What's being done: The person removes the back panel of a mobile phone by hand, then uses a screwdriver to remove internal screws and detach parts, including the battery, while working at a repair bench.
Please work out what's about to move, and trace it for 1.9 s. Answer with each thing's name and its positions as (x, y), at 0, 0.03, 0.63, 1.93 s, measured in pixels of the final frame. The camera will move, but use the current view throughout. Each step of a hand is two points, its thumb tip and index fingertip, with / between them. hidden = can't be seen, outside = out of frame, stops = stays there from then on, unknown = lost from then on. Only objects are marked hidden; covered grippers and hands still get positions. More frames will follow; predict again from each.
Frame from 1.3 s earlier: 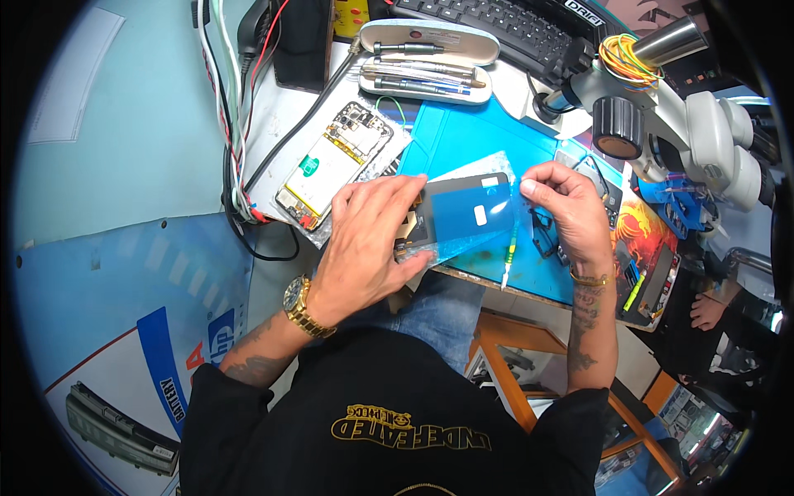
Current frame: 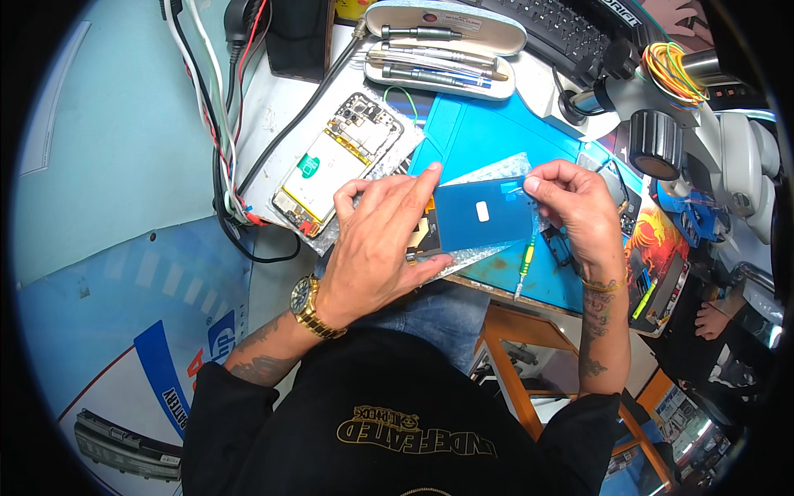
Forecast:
left hand: (439, 263)/(436, 165) (440, 263)/(436, 165) (437, 259)/(434, 168) (442, 261)/(440, 182)

